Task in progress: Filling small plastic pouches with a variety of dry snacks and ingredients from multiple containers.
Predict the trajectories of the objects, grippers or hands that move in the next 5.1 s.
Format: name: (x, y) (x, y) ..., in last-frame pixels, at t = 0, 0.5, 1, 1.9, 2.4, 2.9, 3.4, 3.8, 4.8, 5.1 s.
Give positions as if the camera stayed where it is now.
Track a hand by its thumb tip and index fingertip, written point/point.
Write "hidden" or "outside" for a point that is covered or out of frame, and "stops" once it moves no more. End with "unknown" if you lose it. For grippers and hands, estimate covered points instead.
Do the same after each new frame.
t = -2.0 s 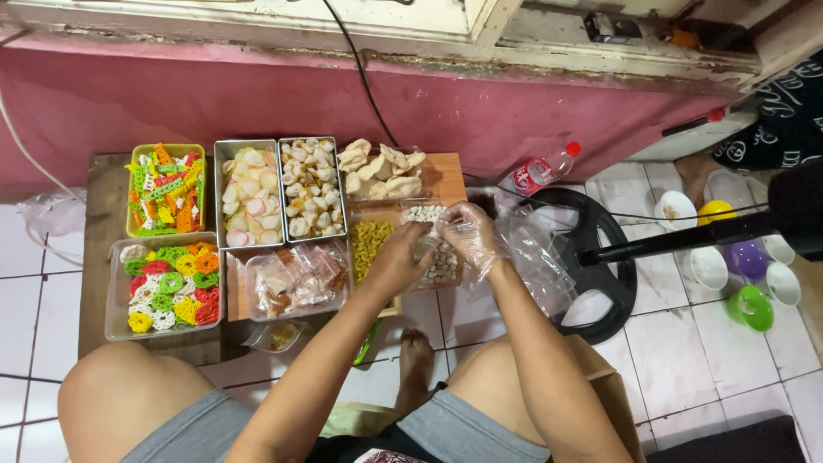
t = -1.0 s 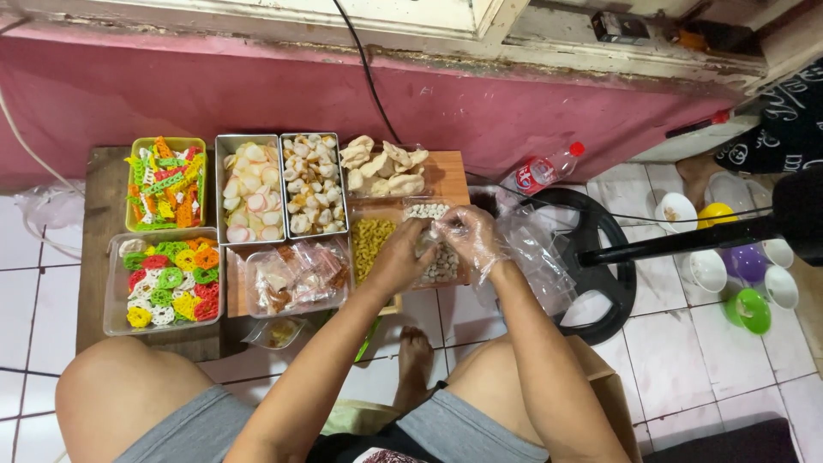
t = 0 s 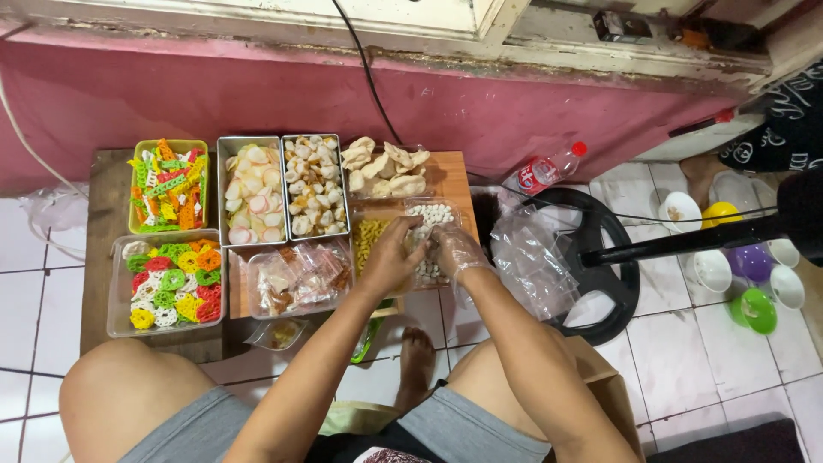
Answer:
small clear bag of white ball snacks: (419, 238) (423, 237) (422, 237) (415, 240) (424, 238) (426, 237) (412, 236) (408, 238) (416, 234) (396, 240)
left hand: (420, 247)/(420, 222) (419, 253)/(419, 226) (423, 252)/(422, 225) (417, 249)/(414, 223) (422, 252)/(422, 227) (422, 254)/(422, 229) (417, 240)/(409, 218) (414, 246)/(408, 220) (420, 248)/(412, 213) (407, 247)/(388, 218)
right hand: (437, 250)/(433, 242) (440, 234)/(445, 224) (431, 232)/(434, 223) (442, 255)/(436, 248) (441, 238)/(435, 228) (442, 228)/(440, 219) (439, 263)/(433, 251) (437, 265)/(431, 254) (431, 233)/(428, 226) (441, 222)/(443, 218)

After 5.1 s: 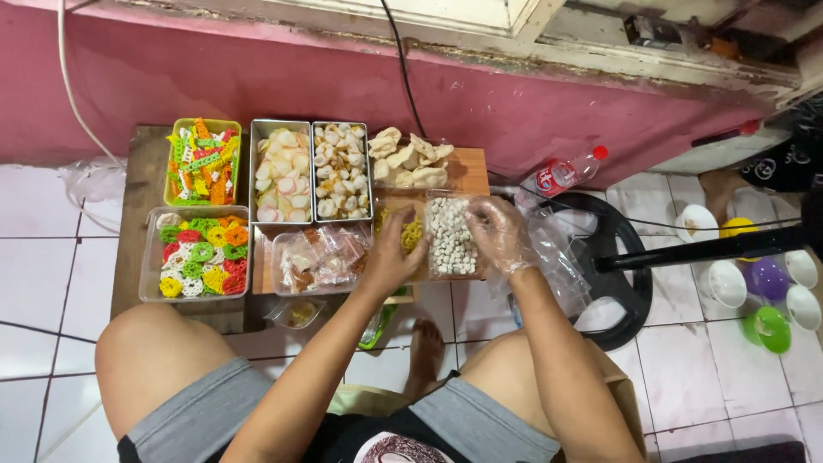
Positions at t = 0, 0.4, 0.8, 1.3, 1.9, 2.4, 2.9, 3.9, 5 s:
small clear bag of white ball snacks: (419, 231) (430, 229) (419, 219) (432, 217) (402, 203) (403, 208) (407, 218) (377, 209) (304, 236)
left hand: (430, 239)/(413, 209) (421, 236)/(417, 223) (410, 233)/(402, 223) (425, 234)/(415, 223) (399, 220)/(391, 209) (402, 219)/(406, 199) (402, 226)/(405, 212) (368, 203)/(371, 193) (291, 215)/(288, 213)
right hand: (465, 217)/(467, 213) (446, 221)/(452, 218) (432, 225)/(441, 213) (443, 222)/(454, 204) (417, 215)/(424, 192) (416, 205)/(425, 206) (441, 210)/(445, 209) (393, 208)/(392, 201) (325, 233)/(323, 229)

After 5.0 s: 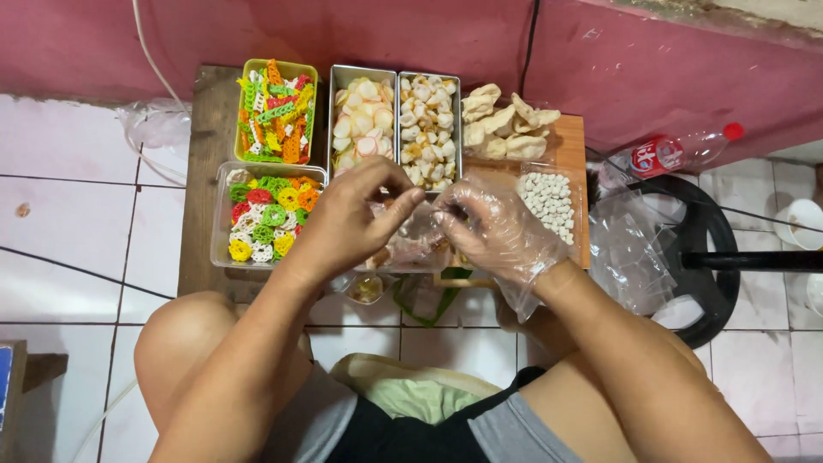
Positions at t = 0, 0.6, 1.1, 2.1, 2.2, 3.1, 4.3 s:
small clear bag of white ball snacks: (419, 221) (377, 218) (389, 218) hidden hidden (610, 256) hidden
clear zip pouch filled with mixed snacks: (365, 288) (361, 287) (359, 299) (432, 304) (434, 307) (581, 233) (670, 390)
left hand: (413, 197)/(407, 194) (394, 194)/(392, 189) (403, 210)/(402, 200) (445, 280)/(429, 283) (452, 284)/(433, 286) (525, 225)/(548, 184) (503, 229)/(502, 226)
right hand: (440, 218)/(438, 214) (374, 287)/(381, 294) (367, 319)/(370, 318) (435, 336)/(447, 321) (440, 338)/(454, 336) (669, 279)/(673, 270) (704, 397)/(696, 409)

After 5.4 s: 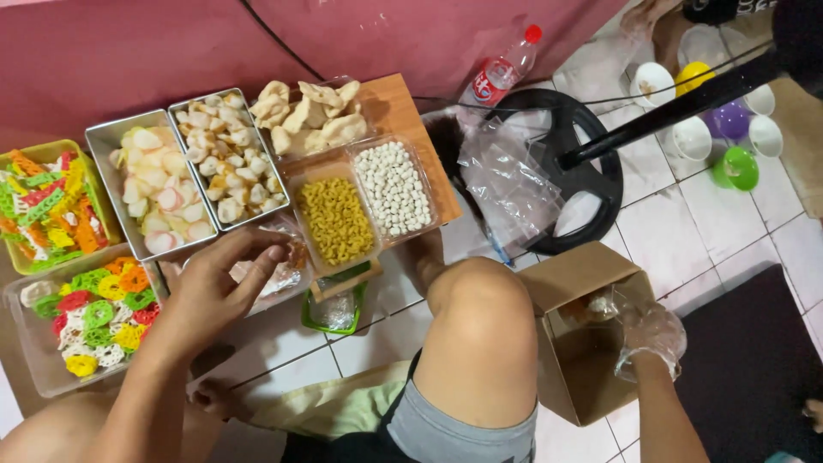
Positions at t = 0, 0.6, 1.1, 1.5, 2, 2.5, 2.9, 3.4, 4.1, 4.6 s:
clear zip pouch: hidden (502, 191) (514, 173) (518, 184) (370, 175) (168, 228) (143, 224) (119, 213) (99, 211) (8, 227)
left hand: (277, 256)/(283, 245) (263, 263)/(272, 249) (250, 281)/(258, 268) (234, 295)/(243, 282) (209, 223)/(234, 184) (51, 219)/(87, 205) outside/(35, 198) outside (198, 264)/outside (129, 281)/outside
right hand: (634, 309)/(640, 315) (500, 223)/(523, 189) (512, 201)/(518, 196) (563, 182)/(558, 180) (413, 142)/(405, 125) (263, 217)/(253, 172) (196, 191)/(181, 161) (217, 151)/(196, 162) (139, 256)/(166, 256) (109, 282)/(97, 240)

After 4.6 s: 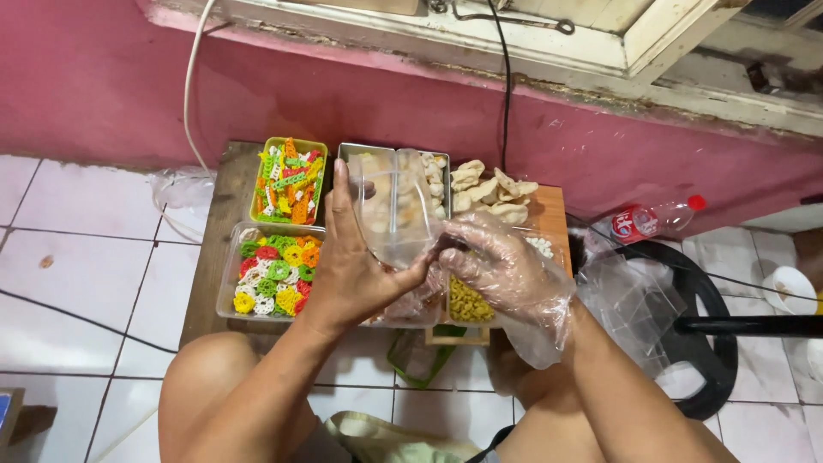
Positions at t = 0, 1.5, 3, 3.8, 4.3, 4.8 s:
clear zip pouch: (392, 206) (169, 167) (208, 170) (222, 174) (218, 170) (212, 165)
handful of colorful flower crackers: hidden hidden (288, 248) (221, 188) (208, 191) (203, 189)
left hand: (422, 261)/(334, 158) (240, 180)/(39, 135) (256, 203)/(126, 130) (259, 206)/(142, 132) (252, 204)/(133, 127) (253, 200)/(135, 125)
right hand: (447, 257)/(433, 231) (389, 232)/(386, 212) (298, 246)/(290, 236) (299, 171)/(296, 157) (284, 191)/(278, 174) (281, 188)/(275, 169)

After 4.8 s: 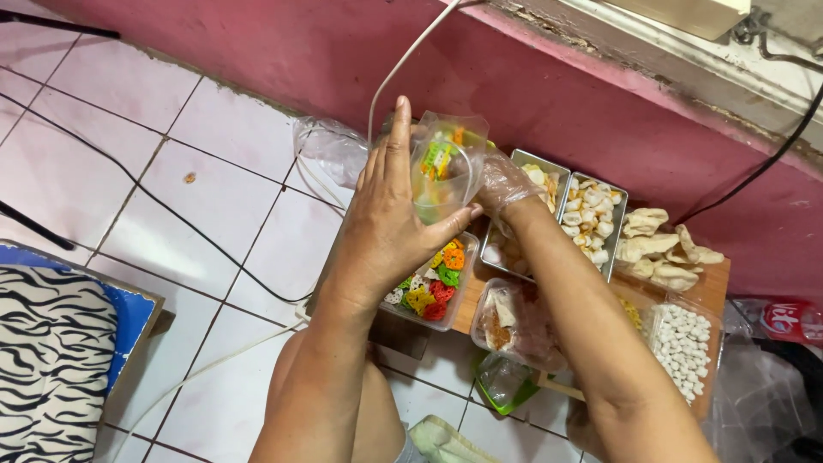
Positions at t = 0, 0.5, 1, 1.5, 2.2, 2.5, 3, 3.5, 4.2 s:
clear zip pouch: (445, 165) (441, 170) (464, 191) (519, 208) (533, 201) (524, 198) (530, 204) stops
handful of colorful lattice stick crackers: hidden (468, 150) (571, 120) (540, 204) (517, 204) stops
handful of pale round crackers: hidden hidden hidden hidden hidden hidden hidden (537, 220) (560, 225)
left hand: (475, 218)/(398, 104) (472, 219)/(395, 109) (485, 233)/(429, 126) (541, 256)/(509, 135) (549, 244)/(507, 127) (540, 246)/(499, 132) (546, 252)/(511, 136) (546, 249)/(511, 139) (547, 250)/(516, 144)
right hand: (452, 183)/(450, 160) (472, 173)/(475, 149) (571, 138)/(591, 99) (556, 216)/(565, 183) (514, 258)/(522, 241) (520, 260)/(519, 245) (527, 250)/(519, 232) (533, 229)/(534, 218) (567, 224)/(558, 215)

